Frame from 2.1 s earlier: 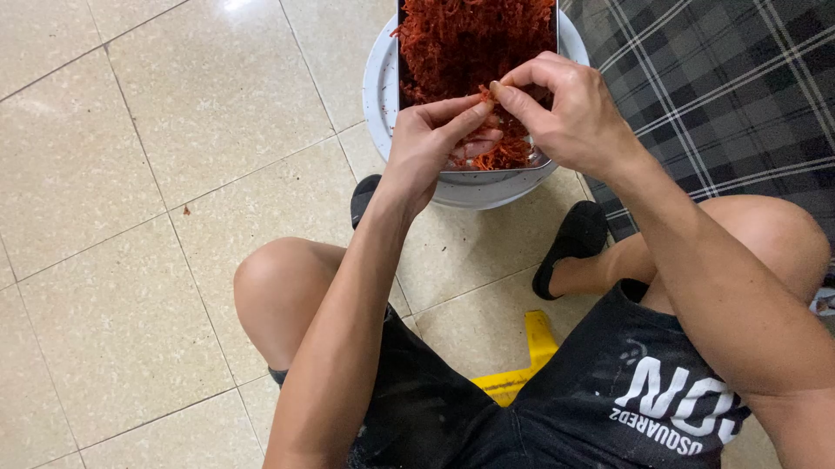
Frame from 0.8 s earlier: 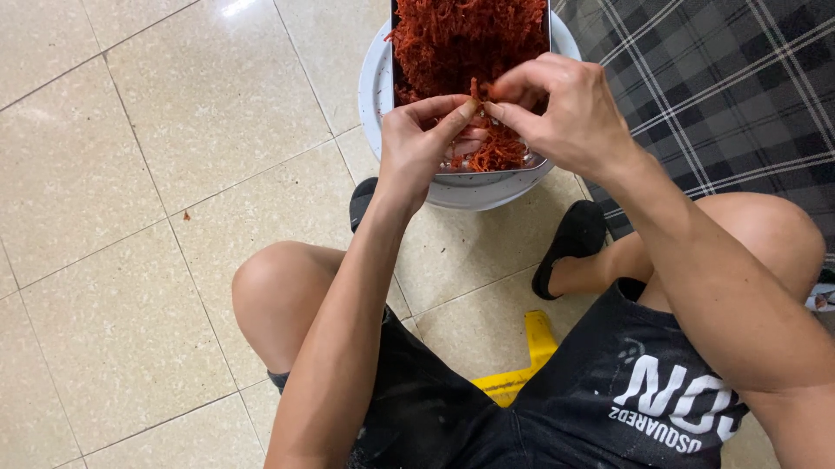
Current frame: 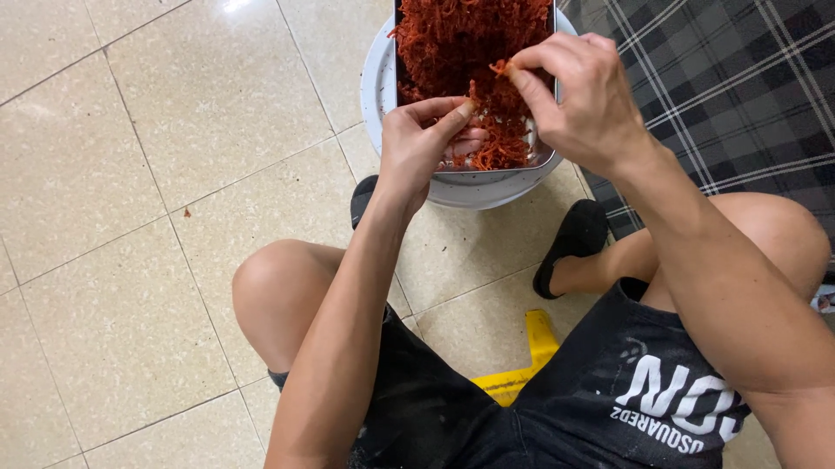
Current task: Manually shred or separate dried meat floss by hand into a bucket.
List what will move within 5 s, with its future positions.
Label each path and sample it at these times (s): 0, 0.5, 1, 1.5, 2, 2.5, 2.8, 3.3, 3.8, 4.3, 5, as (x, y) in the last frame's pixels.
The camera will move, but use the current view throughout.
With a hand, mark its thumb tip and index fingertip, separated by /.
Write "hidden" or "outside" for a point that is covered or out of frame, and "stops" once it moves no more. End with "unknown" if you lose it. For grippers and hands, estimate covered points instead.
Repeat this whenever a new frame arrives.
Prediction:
small clump of red dried meat: (475, 95) (478, 102) (478, 102) (477, 100) (518, 143) (503, 130) (486, 116) (482, 118) (475, 111) (479, 114) (466, 117)
left hand: (465, 104)/(469, 100) (472, 110)/(476, 105) (477, 110)/(477, 107) (471, 112)/(476, 106) (511, 152)/(513, 163) (495, 135)/(503, 151) (475, 118)/(486, 115) (473, 118)/(483, 111) (459, 112)/(473, 107) (470, 116)/(481, 115) (461, 124)/(464, 118)
right hand: (521, 73)/(519, 75) (492, 104)/(492, 99) (492, 107)/(493, 103) (493, 103)/(487, 99) (530, 137)/(528, 133) (518, 131)/(515, 119) (502, 123)/(496, 91) (501, 114)/(500, 108) (494, 117)/(488, 110) (497, 119)/(493, 118) (515, 107)/(512, 105)

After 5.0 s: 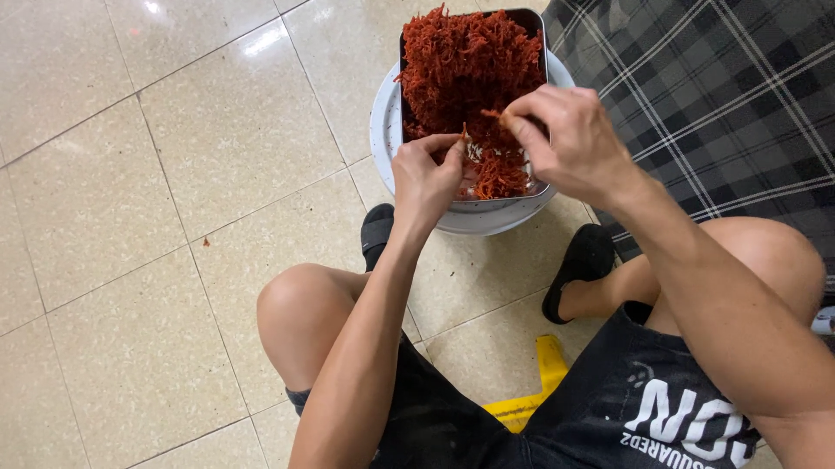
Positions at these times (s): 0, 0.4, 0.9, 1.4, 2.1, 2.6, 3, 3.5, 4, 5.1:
small clump of red dried meat: (466, 134) (483, 126) (484, 152) (459, 155) (491, 131) (484, 133) (487, 131) (491, 133) (488, 132) (461, 161)
left hand: (461, 141)/(464, 135) (474, 134)/(482, 128) (481, 151)/(478, 155) (435, 108)/(473, 121) (476, 138)/(483, 132) (466, 135)/(476, 132) (474, 132)/(485, 134) (483, 138)/(493, 137) (474, 135)/(487, 131) (458, 138)/(473, 137)
right hand: (511, 124)/(509, 122) (501, 130)/(499, 127) (517, 147)/(511, 137) (485, 150)/(483, 139) (505, 114)/(507, 118) (505, 130)/(505, 121) (498, 128)/(499, 128) (496, 130)/(498, 125) (504, 132)/(498, 121) (517, 138)/(507, 123)

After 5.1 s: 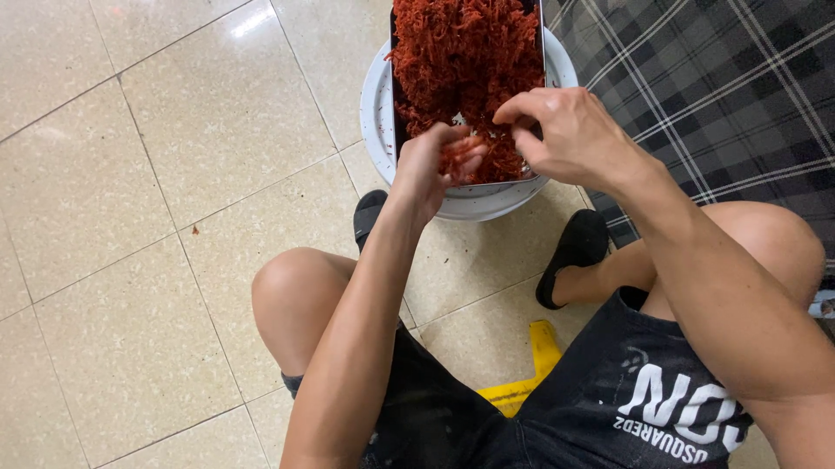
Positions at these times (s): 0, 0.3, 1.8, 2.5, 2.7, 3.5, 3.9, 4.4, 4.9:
small clump of red dried meat: (457, 152) (455, 138) (457, 126) (492, 119) (490, 124) (487, 120) stops
left hand: (453, 129)/(469, 129) (435, 111)/(464, 101) (440, 114)/(448, 97) (478, 129)/(487, 122) (477, 129)/(487, 124) (471, 124)/(478, 117) (476, 128)/(484, 119) stops
right hand: (514, 130)/(503, 114) (476, 162)/(475, 146) (515, 94)/(513, 90) (511, 96)/(507, 86) (492, 114)/(497, 111) (506, 120)/(496, 109) (498, 113)/(493, 107) (496, 124)/(493, 119) (496, 126)/(494, 121)

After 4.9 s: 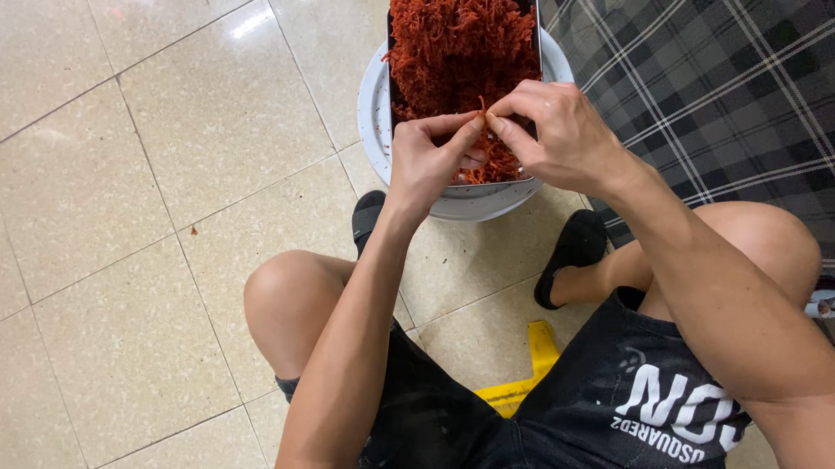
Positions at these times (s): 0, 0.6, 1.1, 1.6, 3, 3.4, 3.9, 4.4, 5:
small clump of red dried meat: (484, 115) (484, 117) (470, 133) (480, 132) (481, 115) (482, 119) (481, 116) (472, 120) (479, 112)
left hand: (478, 120)/(481, 112) (477, 121)/(475, 112) (465, 127)/(467, 128) (467, 125)/(477, 131) (474, 120)/(480, 115) (479, 128)/(478, 120) (476, 123)/(477, 115) (468, 124)/(468, 120) (478, 121)/(475, 113)
right hand: (496, 122)/(493, 117) (494, 120)/(495, 115) (507, 122)/(510, 114) (503, 137)/(498, 127) (498, 120)/(498, 114) (497, 122)/(494, 119) (497, 118)/(495, 114) (515, 95)/(512, 91) (494, 117)/(495, 111)

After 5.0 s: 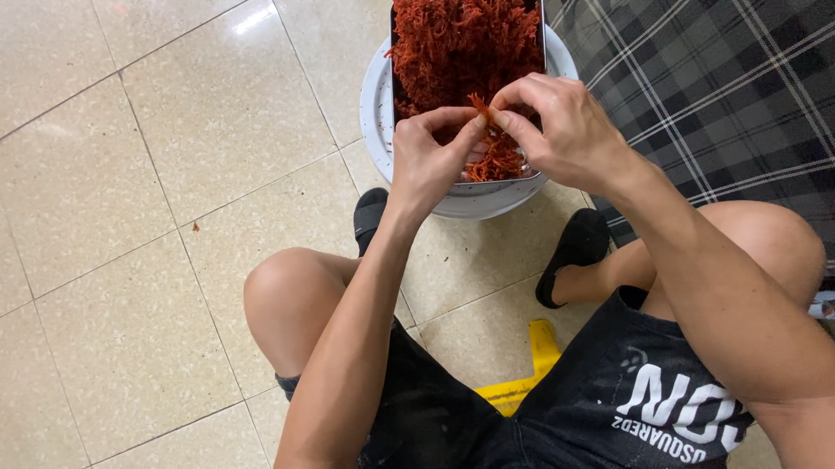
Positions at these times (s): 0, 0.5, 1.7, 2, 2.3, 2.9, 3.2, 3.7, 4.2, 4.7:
small clump of red dried meat: (483, 109) (481, 110) (482, 113) (479, 113) (479, 113) (484, 113) (483, 113) (482, 114) (472, 121) (481, 151)
left hand: (481, 118)/(478, 110) (478, 119)/(475, 112) (482, 123)/(479, 117) (474, 120)/(472, 114) (477, 121)/(480, 114) (478, 120)/(483, 115) (475, 124)/(477, 118) (476, 122)/(482, 116) (462, 123)/(465, 121) (473, 150)/(472, 144)
right hand: (497, 114)/(498, 108) (494, 119)/(496, 113) (494, 117)/(496, 114) (522, 89)/(515, 87) (494, 114)/(494, 107) (497, 116)/(495, 110) (508, 99)/(506, 98) (495, 118)/(495, 113) (528, 76)/(529, 77) (515, 129)/(513, 116)

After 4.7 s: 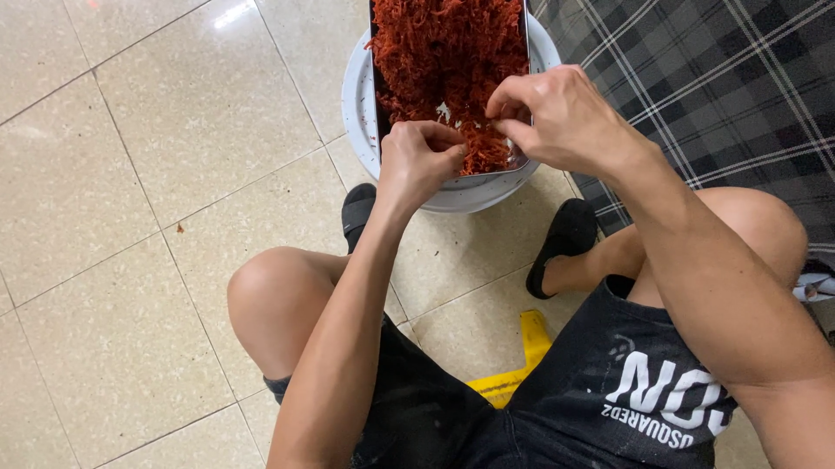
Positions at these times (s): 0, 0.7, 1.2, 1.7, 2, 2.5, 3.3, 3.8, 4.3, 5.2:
small clump of red dried meat: (467, 146) (445, 144) (437, 143) (440, 143) (453, 124) (445, 133) (469, 113) (470, 112) (464, 113) (463, 115)
left hand: (458, 145)/(457, 139) (421, 111)/(458, 103) (425, 108)/(446, 105) (426, 94)/(453, 101) (436, 107)/(456, 95) (431, 127)/(443, 96) (447, 121)/(454, 109) (452, 116)/(462, 111) (456, 114)/(466, 108) (454, 117)/(461, 114)
right hand: (500, 123)/(498, 109) (472, 139)/(470, 126) (503, 118)/(487, 107) (457, 152)/(453, 134) (470, 129)/(463, 115) (480, 127)/(483, 117) (483, 107)/(482, 101) (486, 101)/(487, 98) (480, 118)/(480, 115) (496, 100)/(493, 97)

